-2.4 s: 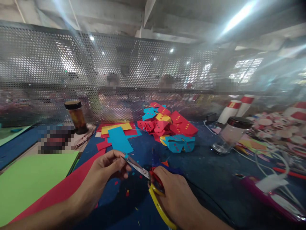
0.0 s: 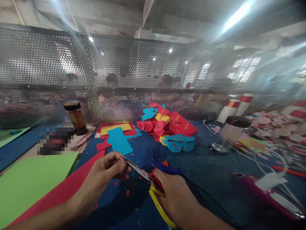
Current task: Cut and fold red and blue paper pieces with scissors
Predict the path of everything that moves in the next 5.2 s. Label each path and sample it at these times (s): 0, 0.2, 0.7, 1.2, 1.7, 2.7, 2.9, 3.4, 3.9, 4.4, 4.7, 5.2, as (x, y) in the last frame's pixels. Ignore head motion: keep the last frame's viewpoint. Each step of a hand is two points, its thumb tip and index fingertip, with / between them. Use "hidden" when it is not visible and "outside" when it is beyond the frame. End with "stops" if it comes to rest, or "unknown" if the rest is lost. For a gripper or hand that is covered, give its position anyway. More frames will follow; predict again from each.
left hand: (128, 161)/(124, 167) (128, 161)/(124, 166) (131, 163)/(126, 165) (129, 162)/(126, 160) (130, 161)/(127, 160) (129, 162)/(126, 161) (129, 162)/(126, 161) (129, 162)/(126, 161) (129, 162)/(125, 162) (128, 161)/(125, 161) (128, 163)/(123, 160) (129, 164)/(121, 155)
right hand: (153, 184)/(155, 187) (153, 183)/(156, 187) (155, 186)/(154, 180) (156, 185)/(154, 178) (154, 181)/(155, 180) (156, 181)/(156, 182) (157, 181)/(156, 182) (156, 178)/(157, 181) (156, 180)/(156, 181) (157, 182)/(155, 178) (155, 184)/(154, 179) (153, 188)/(155, 186)

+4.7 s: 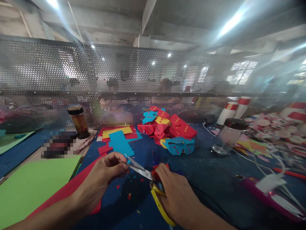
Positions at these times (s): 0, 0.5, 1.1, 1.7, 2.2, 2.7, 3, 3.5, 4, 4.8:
left hand: (130, 165)/(125, 163) (131, 165)/(123, 157) (130, 164)/(122, 154) (130, 164)/(124, 159) (129, 162)/(126, 158) (128, 161)/(124, 154) (128, 160)/(123, 154) (128, 162)/(122, 154) (129, 163)/(121, 152) (129, 162)/(125, 154)
right hand: (157, 186)/(155, 181) (154, 190)/(156, 189) (154, 188)/(157, 189) (155, 185)/(158, 189) (156, 185)/(157, 182) (156, 185)/(157, 182) (159, 181)/(157, 180) (158, 182)/(157, 182) (159, 182)/(158, 183) (157, 179)/(159, 183)

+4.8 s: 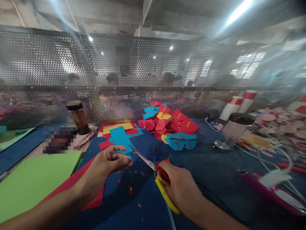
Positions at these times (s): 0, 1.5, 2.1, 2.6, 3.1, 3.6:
scissors with red and yellow handles: (156, 171) (155, 150) (150, 145) (126, 135) (120, 135) (118, 135)
left hand: (130, 158)/(125, 149) (100, 206)/(107, 187) (101, 200)/(106, 188) (100, 197)/(106, 183) (90, 182)/(93, 170) (89, 188)/(93, 173)
right hand: (159, 175)/(160, 178) (158, 161)/(163, 158) (151, 152)/(153, 148) (127, 138)/(127, 134) (122, 135)/(121, 131) (169, 171)/(168, 166)

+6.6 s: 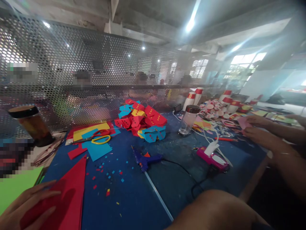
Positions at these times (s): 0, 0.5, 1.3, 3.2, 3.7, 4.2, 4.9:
scissors with red and yellow handles: (93, 137) (93, 137) (95, 137) (152, 153) (144, 155) (146, 148) (114, 184)
large folded red paper: (65, 195) (65, 195) (65, 195) hidden outside (78, 191) (61, 209)

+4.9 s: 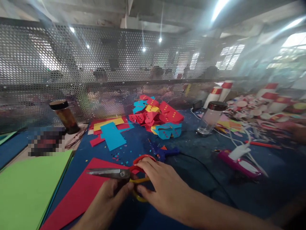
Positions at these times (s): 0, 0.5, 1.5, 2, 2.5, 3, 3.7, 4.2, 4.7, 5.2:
scissors with red and yellow handles: (128, 174) (127, 172) (123, 166) (131, 174) (133, 179) (141, 167) (145, 163) (142, 165) stops
large folded red paper: (84, 188) (84, 188) (84, 188) (84, 188) (84, 188) (84, 188) (95, 180) stops
left hand: (135, 180)/(140, 176) (132, 174)/(134, 191) (126, 171)/(125, 197) unknown
right hand: (140, 186)/(134, 168) (144, 176)/(137, 172) (137, 181)/(133, 175) (135, 175)/(137, 189) (136, 175)/(140, 192) (142, 160)/(145, 176) (144, 157)/(146, 171) (140, 159)/(146, 174) (141, 159)/(146, 173) (141, 158)/(148, 171)

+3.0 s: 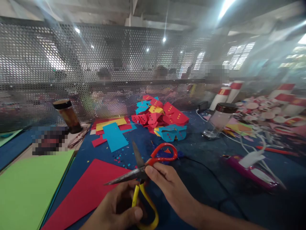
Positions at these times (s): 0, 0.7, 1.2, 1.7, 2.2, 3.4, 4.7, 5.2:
scissors with red and yellow handles: (143, 172) (147, 168) (144, 170) (144, 170) (145, 169) (150, 172) (150, 186) (151, 190)
large folded red paper: (88, 188) (95, 183) (95, 185) (94, 185) (94, 185) (78, 187) (84, 189) (83, 190)
left hand: (144, 210)/(146, 196) (95, 195)/(92, 166) (96, 195)/(94, 167) (95, 195)/(99, 178) (90, 195)/(91, 175) (66, 177)/(64, 173) (69, 180)/(66, 179) (69, 177)/(67, 180)
right hand: (144, 166)/(148, 182) (147, 162)/(148, 177) (143, 164)/(149, 179) (144, 164)/(149, 179) (144, 163)/(151, 177) (146, 168)/(155, 177) (146, 183)/(160, 187) (147, 186)/(158, 193)

